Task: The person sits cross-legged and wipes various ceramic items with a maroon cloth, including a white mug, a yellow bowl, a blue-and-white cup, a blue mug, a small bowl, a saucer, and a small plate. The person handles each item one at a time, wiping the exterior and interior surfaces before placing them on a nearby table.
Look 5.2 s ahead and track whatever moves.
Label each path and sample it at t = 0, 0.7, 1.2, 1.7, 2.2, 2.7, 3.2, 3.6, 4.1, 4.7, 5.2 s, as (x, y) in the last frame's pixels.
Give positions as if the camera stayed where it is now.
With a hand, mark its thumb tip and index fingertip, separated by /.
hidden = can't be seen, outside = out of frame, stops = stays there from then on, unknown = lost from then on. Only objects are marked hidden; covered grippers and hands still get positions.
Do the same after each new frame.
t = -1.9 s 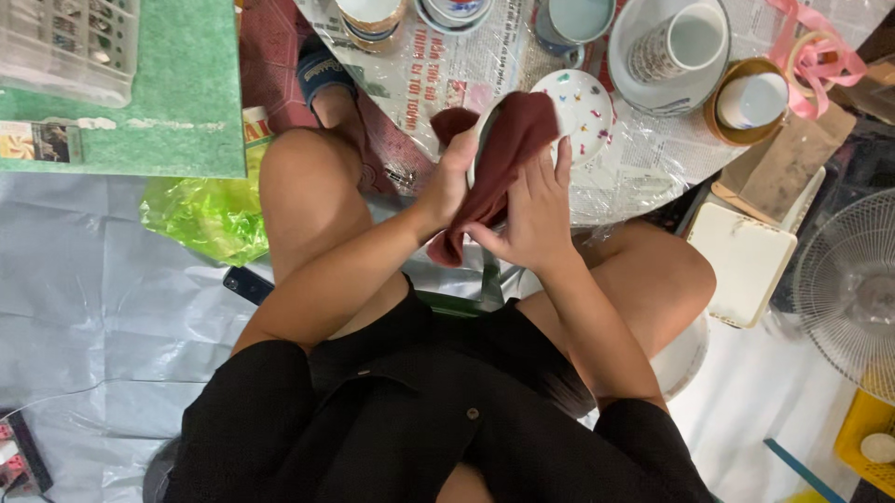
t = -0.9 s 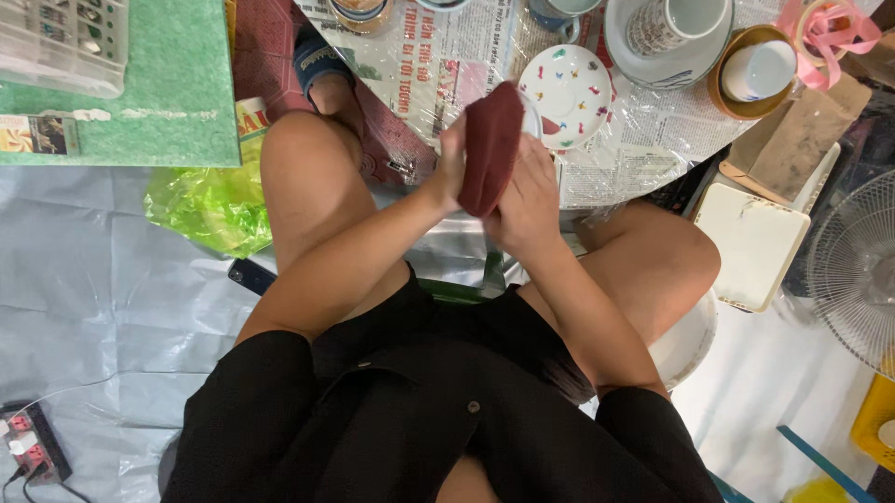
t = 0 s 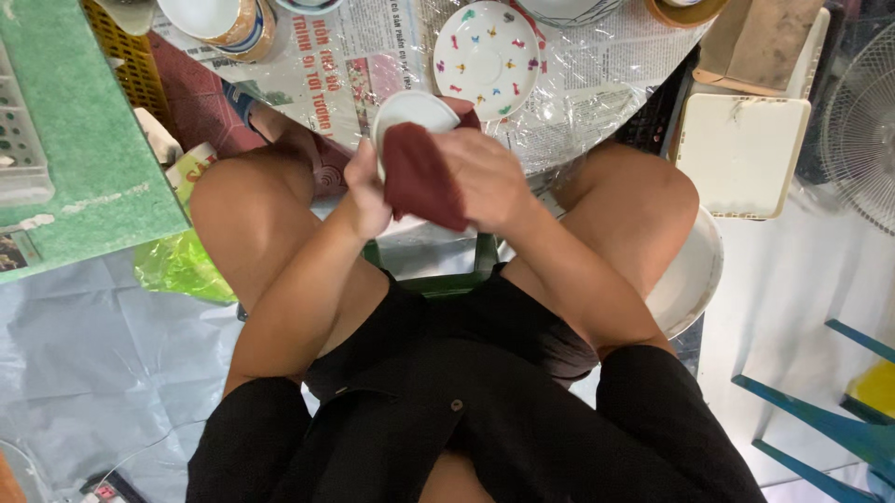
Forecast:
maroon cloth: (422, 175) (469, 157) (461, 139) (516, 115) (465, 169) (470, 125) (468, 142) (467, 138) (434, 177) (463, 131) (458, 179)
small white footed bowl with flower motif: (414, 126) (436, 143) (412, 143) (452, 133) (425, 208) (424, 135) (441, 98) (429, 153) (403, 116) (422, 156) (424, 133)
left hand: (357, 142)/(454, 108) (427, 151)/(407, 150) (375, 134)/(402, 147) (414, 135)/(429, 151) (451, 147)/(440, 168) (384, 100)/(408, 113) (381, 104)/(411, 120) (418, 119)/(417, 146) (334, 105)/(375, 103) (413, 121)/(407, 152) (344, 109)/(401, 105)
right hand: (419, 190)/(416, 163) (478, 128)/(458, 110) (453, 157)/(473, 100) (520, 119)/(503, 96) (457, 181)/(441, 137) (473, 116)/(459, 89) (483, 126)/(481, 98) (465, 136)/(453, 121) (425, 175)/(431, 141) (463, 139)/(450, 118) (434, 186)/(447, 147)

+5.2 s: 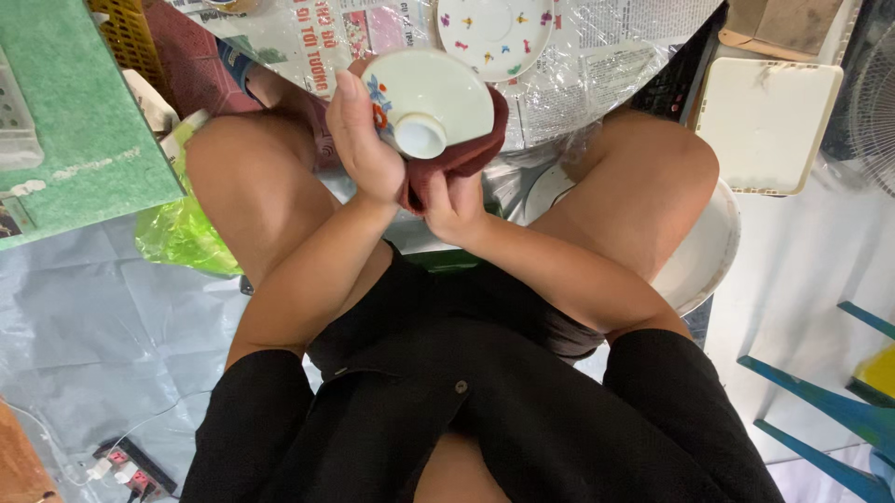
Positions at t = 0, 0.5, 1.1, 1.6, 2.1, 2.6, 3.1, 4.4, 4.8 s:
maroon cloth: (461, 156) (444, 93) (450, 71) (467, 71) (492, 65) (522, 57) (479, 68) (431, 92) (652, 83)
small white footed bowl with flower motif: (425, 106) (371, 84) (404, 119) (384, 41) (462, 35) (439, 16) outside (452, 26) (452, 26)
yellow patterned cup with white interior: outside outside outside outside outside outside outside outside (377, 53)
left hand: (337, 78)/(399, 74) (310, 93)/(387, 22) (373, 86)/(429, 48) (365, 24)/(415, 14) (441, 2)/(431, 19) (453, 14)/(438, 1) (446, 56)/outside outside (420, 75)/(316, 1)
right hand: (436, 163)/(450, 122) (455, 136)/(439, 142) (420, 159)/(428, 50) (533, 45)/(516, 34) unknown

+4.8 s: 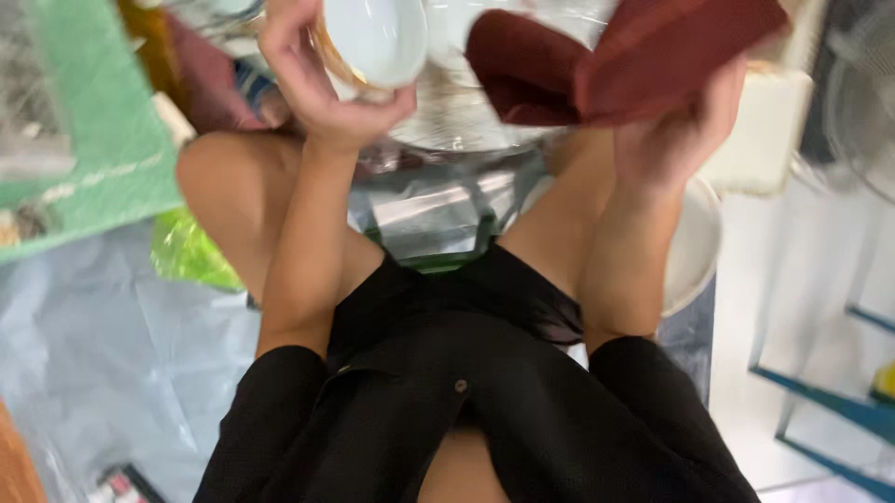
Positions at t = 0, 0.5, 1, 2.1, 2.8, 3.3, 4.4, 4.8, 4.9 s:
maroon cloth: (622, 67) (808, 370) (723, 254) (558, 294) (557, 225) (535, 87) (510, 141) (518, 114) (531, 134)
yellow patterned cup with white interior: (369, 42) (722, 239) (684, 180) (637, 273) (553, 167) (372, 56) (431, 117) (438, 133) (436, 130)
left hand: (411, 72)/(318, 8) (670, 251)/(741, 218) (650, 157)/(675, 137) (603, 297)/(605, 218) (553, 133)/(596, 168) (336, 23)/(406, 16) (459, 131)/(451, 91) (462, 168)/(449, 97) (455, 148)/(452, 97)
right hand: (733, 77)/(719, 30) (863, 372)/(878, 355) (797, 250)/(793, 220) (571, 283)/(584, 250) (569, 237)/(562, 204) (554, 83)/(561, 107) (497, 134)/(483, 124) (488, 163)/(470, 141) (473, 163)/(455, 133)

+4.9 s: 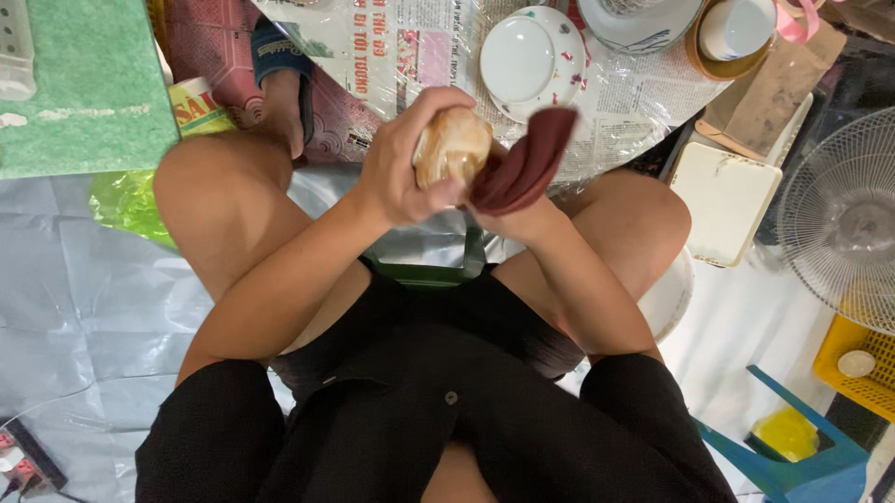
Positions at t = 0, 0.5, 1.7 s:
maroon cloth: (526, 165) (471, 192) (502, 128)
yellow patterned cup with white interior: (453, 149) (462, 134) (472, 119)
left hand: (463, 171)/(465, 111) (479, 146)/(464, 109) (472, 117)/(484, 82)
right hand: (460, 178)/(449, 142) (462, 162)/(456, 135) (497, 156)/(483, 134)

